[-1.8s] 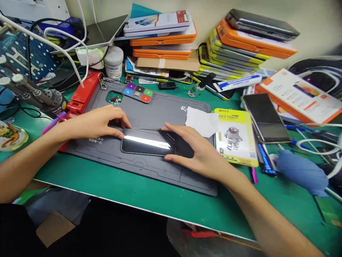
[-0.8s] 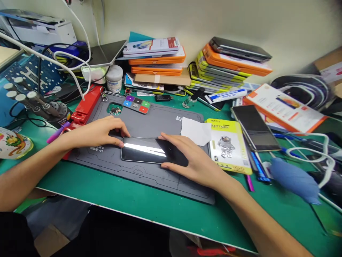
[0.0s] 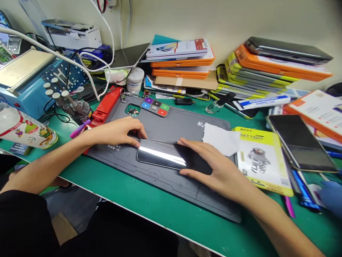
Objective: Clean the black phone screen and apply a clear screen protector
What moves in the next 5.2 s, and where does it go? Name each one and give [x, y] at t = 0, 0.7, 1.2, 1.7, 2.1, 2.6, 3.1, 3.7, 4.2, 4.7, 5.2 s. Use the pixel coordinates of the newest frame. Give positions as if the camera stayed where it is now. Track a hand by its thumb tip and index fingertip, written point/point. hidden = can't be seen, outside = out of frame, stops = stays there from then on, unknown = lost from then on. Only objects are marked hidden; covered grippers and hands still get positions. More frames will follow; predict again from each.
white cleaning wipe: [221, 139] [221, 139] [221, 139] [221, 139] [221, 139] [221, 139] [221, 139] [221, 139] [221, 139] [214, 140] [215, 138]
left hand: [142, 148]/[143, 141] [141, 148]/[143, 139] [141, 148]/[143, 141] [145, 144]/[144, 139] [145, 145]/[144, 139] [144, 146]/[143, 140] [146, 145]/[145, 140] [147, 144]/[144, 139] [138, 133]/[145, 140] [143, 140]/[145, 140] [143, 137]/[146, 140]
right hand: [180, 169]/[178, 139] [180, 170]/[178, 141] [180, 169]/[178, 141] [180, 170]/[180, 136] [180, 169]/[180, 135] [181, 169]/[181, 136] [180, 168]/[177, 138] [179, 167]/[176, 139] [207, 153]/[200, 128] [217, 138]/[211, 132] [210, 144]/[207, 138]

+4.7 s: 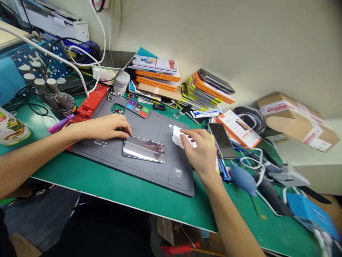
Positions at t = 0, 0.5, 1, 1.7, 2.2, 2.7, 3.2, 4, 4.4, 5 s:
white cleaning wipe: [181, 137] [182, 136] [180, 139] [163, 158] [163, 151] [162, 144] [160, 142] [162, 159] [163, 149] [154, 156]
left hand: [129, 137]/[129, 137] [129, 134]/[130, 137] [130, 133]/[130, 137] [132, 151]/[130, 138] [137, 130]/[129, 137] stops
right hand: [183, 136]/[179, 132] [178, 141]/[175, 137] [179, 142]/[178, 144] [164, 176]/[160, 159] [159, 167]/[160, 145] [154, 160]/[157, 138] [153, 155]/[156, 137] [156, 181]/[164, 157] [153, 165]/[159, 143] [151, 176]/[158, 150]

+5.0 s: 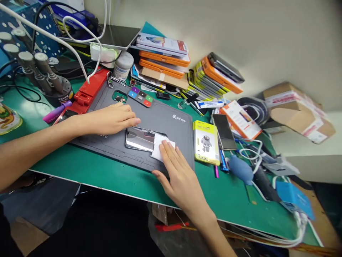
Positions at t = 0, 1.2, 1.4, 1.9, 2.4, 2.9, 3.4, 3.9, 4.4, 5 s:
black smartphone: [146, 141] [145, 138] [146, 141] [146, 140] [146, 139] [144, 140] [142, 143] [149, 130] [151, 125] [149, 125]
white cleaning wipe: [161, 147] [152, 134] [151, 146] [151, 145] [147, 138] [148, 145] [153, 151] [159, 127] [148, 124] [157, 124]
left hand: [139, 121]/[131, 127] [139, 120]/[130, 127] [138, 121]/[131, 128] [139, 119]/[129, 128] [139, 114]/[131, 125] [135, 109]/[130, 122] [130, 151]/[134, 129] [135, 137]/[139, 119] [137, 135]/[138, 113] [139, 135]/[140, 112]
right hand: [153, 167]/[162, 141] [142, 154]/[150, 126] [138, 173]/[151, 142] [136, 173]/[150, 140] [137, 162]/[143, 130] [138, 163]/[151, 141] [146, 166]/[155, 145] [157, 141]/[152, 122] [145, 143]/[141, 122] [156, 130]/[153, 119]

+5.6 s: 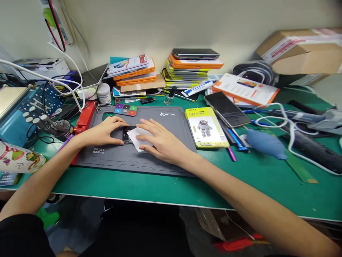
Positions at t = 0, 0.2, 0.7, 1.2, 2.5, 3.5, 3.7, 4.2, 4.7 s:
black smartphone: [136, 135] [139, 132] [143, 134] [137, 135] [142, 133] [138, 134] [140, 132] [136, 119] [137, 118]
white cleaning wipe: [138, 138] [132, 141] [130, 139] [139, 132] [129, 138] [149, 131] [159, 121] [169, 120] hidden
left hand: [126, 143]/[129, 127] [126, 143]/[128, 127] [126, 144]/[129, 129] [125, 144]/[128, 129] [125, 143]/[127, 128] [127, 146]/[126, 128] [126, 143]/[125, 124] [123, 123]/[119, 110] [123, 119]/[120, 116]
right hand: [139, 147]/[136, 139] [136, 154]/[130, 141] [133, 155]/[124, 140] [140, 146]/[133, 130] [128, 163]/[123, 140] [151, 134]/[145, 128] [161, 120]/[158, 125] [163, 116]/[159, 102] [157, 121]/[155, 107]

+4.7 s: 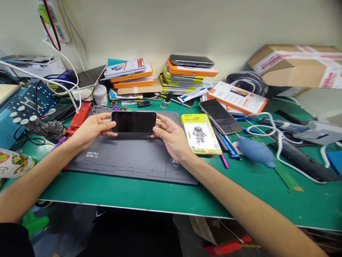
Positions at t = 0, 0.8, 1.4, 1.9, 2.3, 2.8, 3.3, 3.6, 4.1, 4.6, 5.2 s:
white cleaning wipe: hidden hidden hidden hidden hidden hidden [158, 121] [158, 117] [146, 119] [147, 118] [142, 131]
left hand: [119, 123]/[116, 119] [119, 122]/[117, 121] [126, 124]/[126, 110] [114, 119]/[126, 112] [117, 116]/[122, 106] [117, 122]/[121, 109] [119, 133]/[121, 117] [119, 130]/[120, 118] [123, 124]/[124, 114] [119, 118]/[124, 118] [119, 122]/[124, 123]
right hand: [153, 126]/[152, 112] [153, 124]/[152, 116] [152, 116]/[151, 108] [149, 118]/[147, 108] [148, 117]/[147, 109] [147, 120]/[144, 110] [157, 125]/[157, 122] [156, 115]/[151, 118] [147, 127]/[143, 117] [147, 123]/[143, 114] [146, 139]/[140, 126]

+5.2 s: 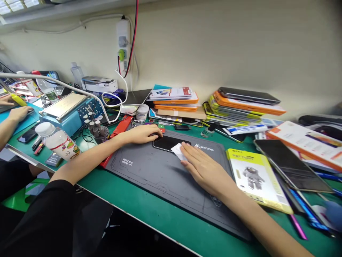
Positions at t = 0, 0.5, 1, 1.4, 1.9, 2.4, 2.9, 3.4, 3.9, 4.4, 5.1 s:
white cleaning wipe: [179, 151] [186, 145] [185, 147] [183, 140] [185, 144] [190, 142] [203, 149] hidden hidden hidden hidden
left hand: [157, 136]/[162, 138] [157, 136]/[162, 138] [157, 125]/[160, 125] [148, 116]/[146, 119] [146, 115]/[144, 122] [150, 116]/[147, 123] [162, 144]/[166, 142] [157, 142]/[162, 139] stops
right hand: [183, 160]/[177, 144] [189, 154]/[183, 140] [186, 159]/[182, 144] [184, 148]/[181, 134] [188, 155]/[181, 143] [190, 154]/[187, 138] [203, 145]/[199, 144] [194, 150]/[183, 142] [192, 149]/[184, 142] [195, 152]/[185, 143] [197, 152]/[187, 145]

